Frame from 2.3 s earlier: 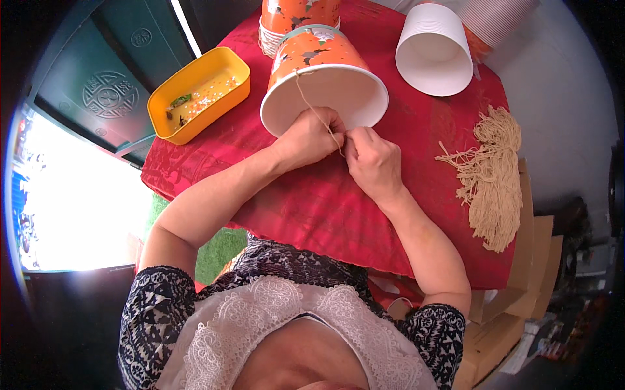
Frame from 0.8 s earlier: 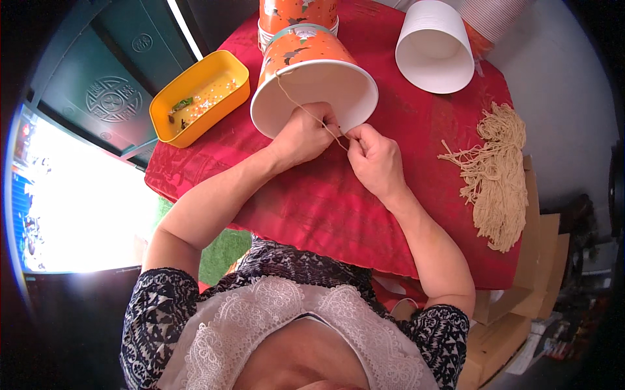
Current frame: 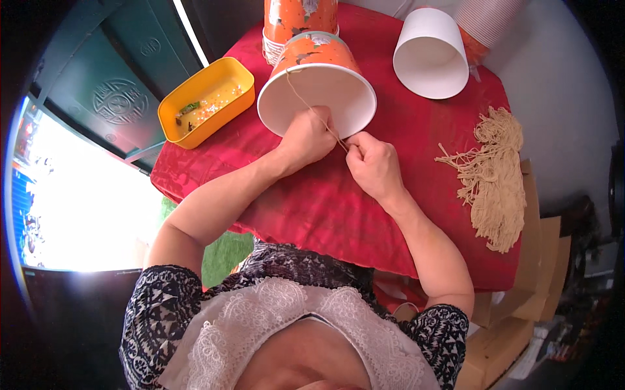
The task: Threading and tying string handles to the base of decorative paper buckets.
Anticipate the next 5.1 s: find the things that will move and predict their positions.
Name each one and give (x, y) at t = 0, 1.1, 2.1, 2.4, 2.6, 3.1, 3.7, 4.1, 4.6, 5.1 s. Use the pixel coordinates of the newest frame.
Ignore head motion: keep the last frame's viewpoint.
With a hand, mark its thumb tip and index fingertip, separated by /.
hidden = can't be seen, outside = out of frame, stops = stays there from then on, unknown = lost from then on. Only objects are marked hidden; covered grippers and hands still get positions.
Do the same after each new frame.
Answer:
orange Halloween paper bucket: (316, 83) (352, 72) (362, 96) (369, 103) (364, 99) (336, 82) (318, 76) (328, 80) (333, 87) (320, 80)
beige string handle: (320, 117) (352, 149) (372, 159) (375, 159) (377, 159) (350, 148) (343, 158) (337, 177) (349, 184) (352, 188)
left hand: (330, 125)/(327, 127) (294, 78)/(300, 72) (335, 121)/(328, 86) (345, 129)/(322, 89) (347, 130)/(327, 88) (275, 85)/(308, 77) (249, 79)/(286, 72) (294, 90)/(301, 76) (311, 96)/(294, 86) (314, 101)/(263, 79)
right hand: (353, 143)/(353, 142) (394, 110)/(379, 124) (373, 122)/(379, 112) unknown

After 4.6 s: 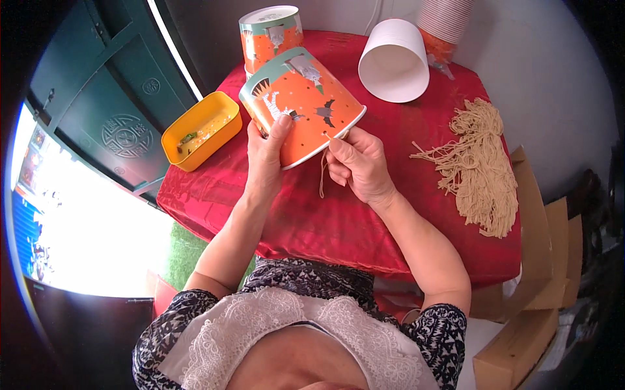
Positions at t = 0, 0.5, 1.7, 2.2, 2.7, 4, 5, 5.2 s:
orange Halloween paper bucket: (301, 105) (289, 102) (172, 46) (196, 19) (219, 2) (265, 26) (268, 32) (268, 33)
beige string handle: (322, 185) (327, 188) (207, 112) (228, 60) hidden (262, 79) stops
left hand: (283, 116)/(273, 110) (285, 119)/(246, 107) (185, 54)/(141, 61) (195, 21)/(173, 29) (226, 2)/(201, 5) (269, 32)/(245, 12) unknown
right hand: (334, 139)/(328, 144) (332, 138)/(337, 152) (309, 171)/(304, 178) (308, 181)/(305, 182) stops

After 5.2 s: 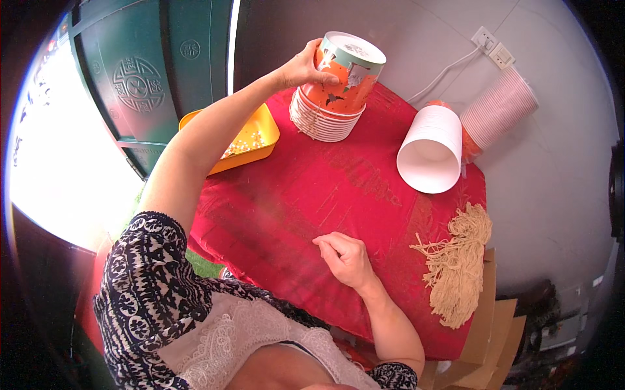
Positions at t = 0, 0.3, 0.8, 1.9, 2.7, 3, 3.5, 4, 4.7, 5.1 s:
orange Halloween paper bucket: (429, 162) (429, 162) (429, 162) (429, 162) (428, 160) (427, 158) (422, 168) (396, 149) (381, 164) (383, 186)
left hand: (339, 84)/(323, 42) (336, 85)/(323, 44) (359, 45)/(372, 45) (373, 40)/(372, 33) (433, 135)/(435, 128) (429, 126)/(432, 127) (415, 131)/(421, 123) (360, 119)/(357, 111) (334, 129)/(334, 130) (354, 196)/(359, 169)
right hand: (323, 242)/(318, 240) (322, 242)/(317, 239) (320, 243)/(317, 241) (316, 243)/(315, 241) (305, 237)/(306, 239) (303, 234)/(304, 235) (305, 235)/(306, 237) (335, 231)/(336, 230) (369, 215)/(382, 205) (402, 219)/(409, 207)

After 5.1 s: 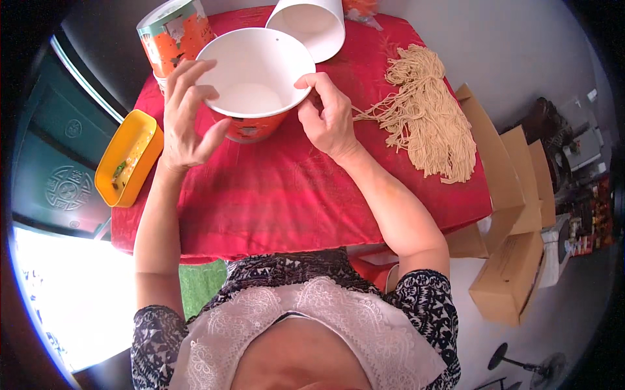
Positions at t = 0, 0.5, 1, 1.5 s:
orange Halloween paper bucket: (255, 85) (242, 96) (233, 100) (233, 99)
left hand: (225, 117)/(212, 91) (233, 113)/(217, 108) (224, 117)/(217, 106) (222, 112)/(218, 103)
right hand: (306, 100)/(303, 85) (341, 72)/(340, 70) (384, 107)/(379, 100) (380, 105)/(380, 103)

